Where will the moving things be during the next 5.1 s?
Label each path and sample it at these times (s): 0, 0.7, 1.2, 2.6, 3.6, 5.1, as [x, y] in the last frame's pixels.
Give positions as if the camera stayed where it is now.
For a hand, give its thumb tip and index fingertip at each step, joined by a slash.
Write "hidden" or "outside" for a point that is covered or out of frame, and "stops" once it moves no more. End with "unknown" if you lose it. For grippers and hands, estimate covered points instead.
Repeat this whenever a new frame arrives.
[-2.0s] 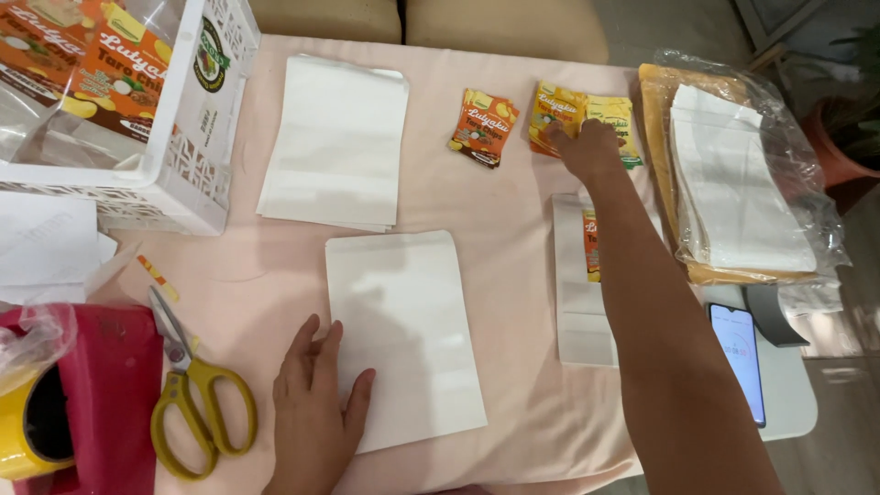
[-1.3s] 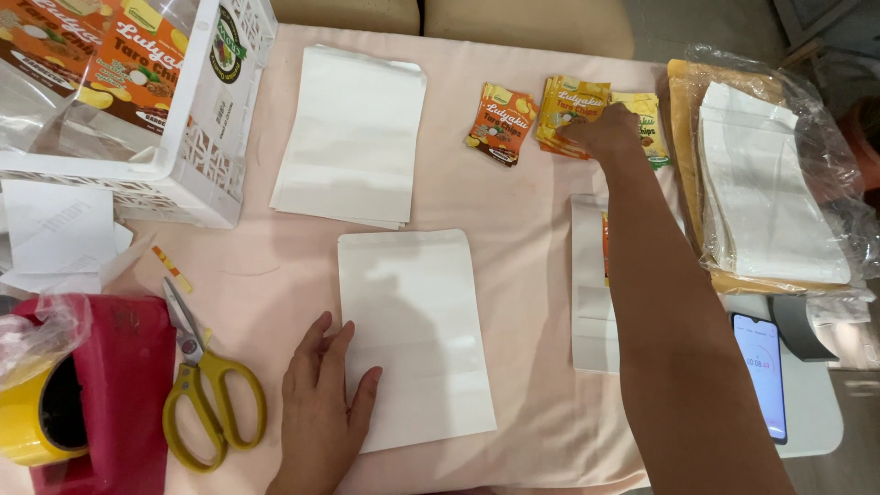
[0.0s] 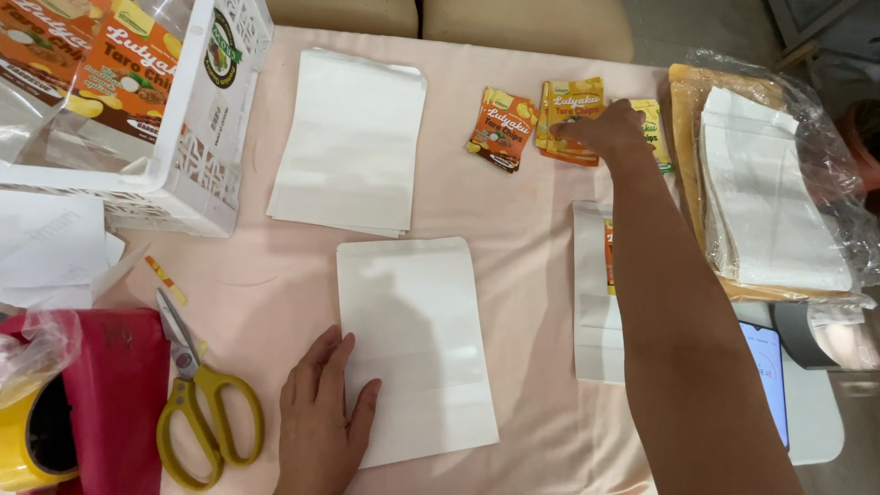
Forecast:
stack of yellow taro chips labels: [571, 120] [633, 121] [428, 367] [411, 411] [448, 372] [453, 371]
yellow taro chips label: hidden hidden hidden [359, 447] [272, 378] [292, 396]
left hand: [371, 385]/[348, 339] [369, 385]/[347, 339] [416, 370]/[377, 347] [345, 371]/[341, 359] [300, 423]/[256, 357] [266, 386]/[249, 346]
right hand: [552, 129]/[613, 116] [607, 126]/[623, 123] [380, 404]/[411, 362] [409, 412]/[411, 381] [435, 398]/[454, 356] [452, 397]/[471, 351]

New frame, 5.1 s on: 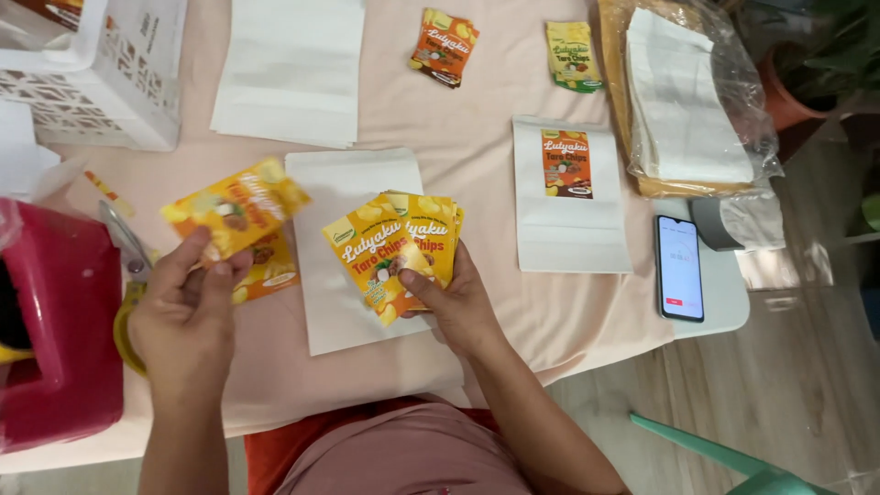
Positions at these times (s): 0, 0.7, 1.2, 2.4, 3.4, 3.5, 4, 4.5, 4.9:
stack of yellow taro chips labels: [406, 256] [390, 278] [392, 274] [416, 262] [431, 253] [413, 261] [419, 253] [546, 40] [521, 41]
yellow taro chips label: [236, 208] [231, 239] stops
bunch of yellow nutrition facts labels: hidden hidden [341, 300] [339, 285] [334, 273] [333, 274] [331, 267] [287, 250] [287, 253]
left hand: [222, 265]/[202, 231] [330, 283]/[345, 268] [332, 278]/[344, 297] [321, 278]/[330, 263] [322, 271]/[310, 274] [345, 272]/[330, 278] [330, 272]/[321, 284] [257, 260]/[245, 251] [256, 271]/[225, 228]
right hand: [404, 274]/[422, 242] [385, 296]/[389, 258] [407, 279]/[406, 255] [414, 276]/[415, 251] [421, 261]/[416, 238] [410, 270]/[407, 242] [418, 265]/[414, 236] [541, 52]/[560, 22] [527, 40]/[557, 11]

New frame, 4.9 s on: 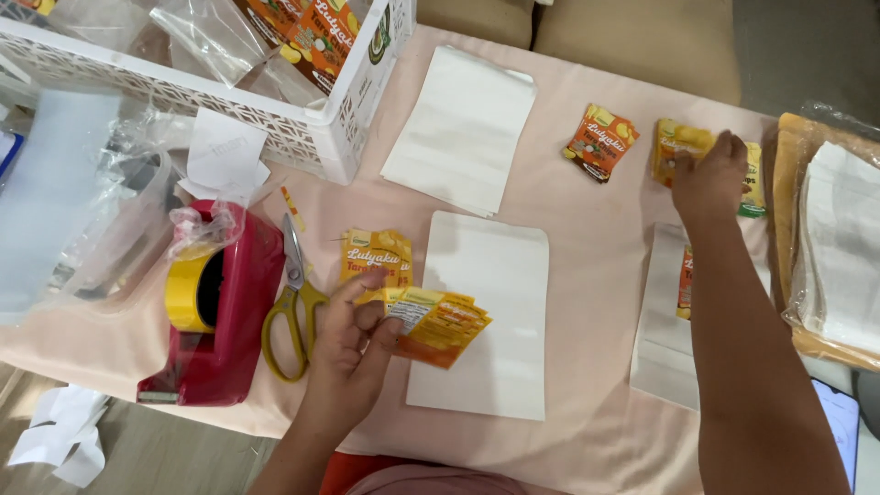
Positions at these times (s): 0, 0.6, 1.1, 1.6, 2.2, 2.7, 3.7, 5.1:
yellow-handled scissors: [298, 289] [298, 289] [298, 289] [298, 289] [298, 289] [298, 289] [298, 289] [263, 371]
yellow taro chips label: [371, 261] [371, 261] [371, 261] [371, 261] [371, 261] [371, 294] [418, 335] [386, 286]
yellow taro chips label: [400, 257] [400, 257] [400, 257] [400, 257] [400, 257] [400, 257] [482, 331] [294, 349]
bunch of yellow nutrition facts labels: [433, 325] [364, 388] [367, 319] [412, 183] [406, 195] [391, 202] stops
left hand: [395, 325]/[382, 279] [318, 395]/[332, 384] [327, 340]/[327, 306] [376, 181]/[399, 163] [380, 209]/[390, 199] [392, 280]/[383, 245] [404, 313]/[385, 285] [313, 401]/[273, 340]
right hand: [689, 154]/[729, 133] [533, 303]/[546, 255] [491, 280]/[505, 229] [494, 306]/[502, 253] [494, 302]/[502, 252] [492, 301]/[502, 251] [423, 331]/[441, 295] [417, 271]/[422, 264]

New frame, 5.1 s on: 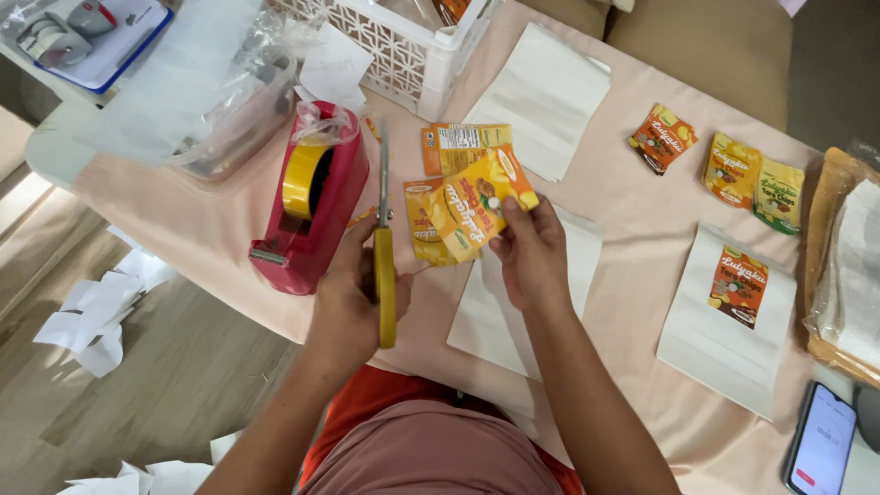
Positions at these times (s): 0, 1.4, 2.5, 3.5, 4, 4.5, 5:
yellow-handled scissors: [384, 237] [391, 345] [390, 345] [386, 341] [379, 336] [382, 333] [339, 339]
yellow taro chips label: [481, 201] [484, 258] [486, 259] [476, 267] [464, 272] [465, 270] [532, 221]
left hand: [407, 283]/[379, 224] [411, 387]/[395, 298] [416, 380]/[403, 307] [416, 379]/[404, 313] [411, 369]/[399, 306] [414, 367]/[401, 310] [390, 358]/[359, 308]
right hand: [509, 196]/[508, 194] [447, 260]/[456, 225] [445, 260]/[449, 233] [430, 273]/[430, 253] [421, 276]/[422, 247] [421, 274]/[423, 248] [518, 206]/[497, 208]

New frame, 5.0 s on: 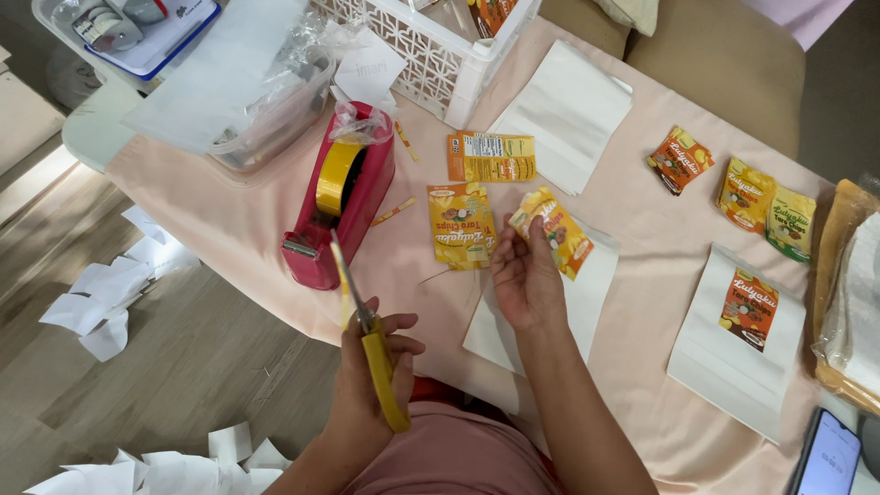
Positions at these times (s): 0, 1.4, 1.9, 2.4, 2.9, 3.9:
yellow-handled scissors: [371, 334] [429, 230] [474, 319] stops
yellow taro chips label: [551, 232] [576, 291] stops
yellow taro chips label: [462, 227] [529, 243] [609, 246] stops
left hand: [407, 358]/[379, 307] [465, 274]/[424, 208] [475, 367]/[466, 279] [473, 368]/[471, 279] [480, 361]/[472, 278] [479, 358]/[478, 287]
right hand: [538, 217]/[516, 218] [500, 273]/[504, 254] [541, 249]/[546, 234] [533, 251]/[545, 223] stops

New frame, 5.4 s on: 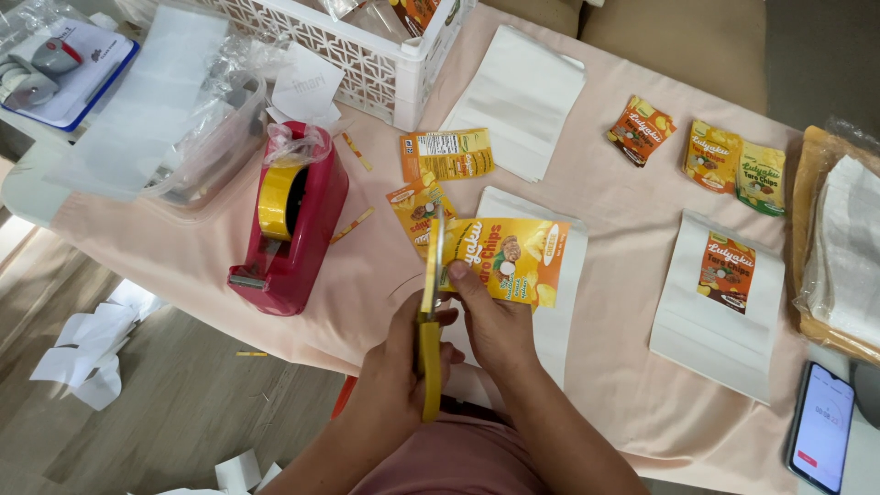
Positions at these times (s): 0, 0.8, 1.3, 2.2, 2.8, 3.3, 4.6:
yellow-handled scissors: [429, 323] [346, 348] [428, 311] [444, 309] stops
yellow taro chips label: [502, 261] [540, 246] stops
yellow taro chips label: [421, 212] [424, 221] [498, 220] [517, 234] [518, 235] [516, 235] [507, 237]
left hand: [446, 353]/[438, 291] [398, 367]/[344, 310] [447, 345]/[414, 274] [459, 348]/[431, 271] [456, 347]/[433, 270] [456, 348]/[433, 272] [455, 348]/[440, 279]
right hand: [456, 263]/[457, 249] [433, 235]/[428, 203] [482, 222]/[483, 213] [491, 232]/[512, 208] [491, 233]/[512, 211] [491, 234]/[507, 212] [480, 239]/[494, 221]

